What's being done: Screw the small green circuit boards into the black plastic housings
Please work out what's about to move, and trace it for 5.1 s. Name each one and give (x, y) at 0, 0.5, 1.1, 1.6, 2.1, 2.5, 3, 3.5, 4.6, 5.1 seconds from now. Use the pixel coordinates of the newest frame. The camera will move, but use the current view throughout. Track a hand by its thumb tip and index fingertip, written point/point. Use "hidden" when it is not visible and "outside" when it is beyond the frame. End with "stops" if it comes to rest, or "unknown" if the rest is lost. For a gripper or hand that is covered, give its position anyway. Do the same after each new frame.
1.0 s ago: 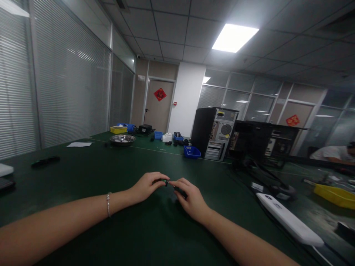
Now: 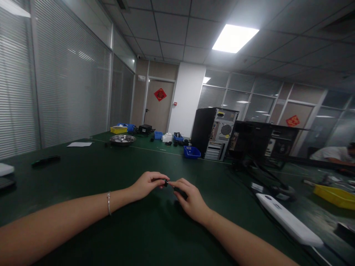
small screwdriver with black and green handle: (179, 191) (179, 191) (182, 189) (180, 194) (180, 192) (183, 187) (185, 188) (184, 186) (180, 190) (184, 184)
black plastic housing: hidden hidden hidden (160, 195) (164, 187) (168, 187) (169, 187) (170, 182) hidden (160, 178)
small green circuit board: hidden hidden hidden (171, 200) (171, 197) (172, 187) (173, 186) (172, 184) hidden hidden
left hand: (166, 184)/(170, 182) (166, 180)/(170, 179) (170, 201)/(173, 205) (165, 210)/(169, 196) (166, 199)/(172, 185) (170, 200)/(173, 184) (172, 199)/(173, 182) (175, 191)/(174, 180) unknown
right hand: (176, 193)/(167, 184) (176, 192)/(168, 183) (176, 189)/(171, 181) (174, 200)/(171, 193) (172, 201)/(172, 193) (173, 191)/(176, 186) (173, 189)/(179, 187) (173, 188)/(177, 187) (173, 191)/(173, 190) (178, 185)/(175, 177)

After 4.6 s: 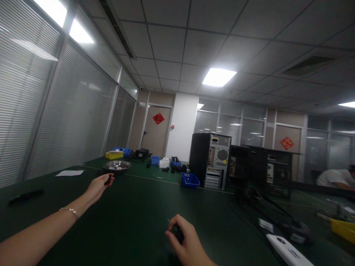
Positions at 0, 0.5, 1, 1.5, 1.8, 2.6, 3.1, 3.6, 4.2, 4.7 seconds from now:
small screwdriver with black and green handle: (177, 232) (181, 224) (176, 234) stops
black plastic housing: hidden (155, 217) (154, 221) (154, 225) (157, 224) (157, 222) (157, 220) (159, 220) (158, 217) (159, 223)
right hand: (169, 234)/(169, 233) (175, 225)/(171, 214) (171, 237)/(161, 225) (169, 240)/(161, 228) (168, 237)/(162, 226) (169, 237)/(162, 226) (168, 236)/(165, 225) (167, 237)/(164, 227) (169, 234)/(163, 220) (168, 236)/(164, 228)

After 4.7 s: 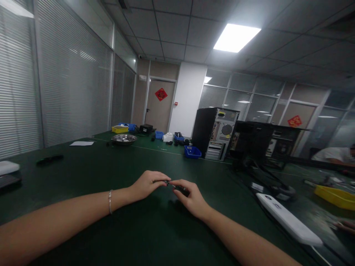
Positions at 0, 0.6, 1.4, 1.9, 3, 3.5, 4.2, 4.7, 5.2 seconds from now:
small screwdriver with black and green handle: (181, 190) (182, 187) (181, 192) (178, 199) hidden (185, 181) (181, 184) stops
black plastic housing: (165, 182) (158, 189) hidden hidden hidden hidden hidden hidden hidden
black plastic housing: hidden hidden (159, 195) (161, 197) (164, 193) (168, 186) (168, 185) (168, 189) (169, 190)
small green circuit board: hidden hidden (168, 203) hidden hidden (176, 184) (173, 186) (172, 188) (172, 189)
left hand: (167, 185)/(173, 182) (166, 187)/(167, 189) (165, 214)/(167, 197) (165, 212)/(167, 196) (169, 201)/(171, 195) (167, 196)/(173, 182) (172, 179)/(174, 184) (173, 184)/(176, 186) (173, 185)/(178, 185)
right hand: (173, 191)/(170, 185) (174, 188)/(171, 182) (172, 195)/(170, 188) (171, 203)/(168, 197) unknown

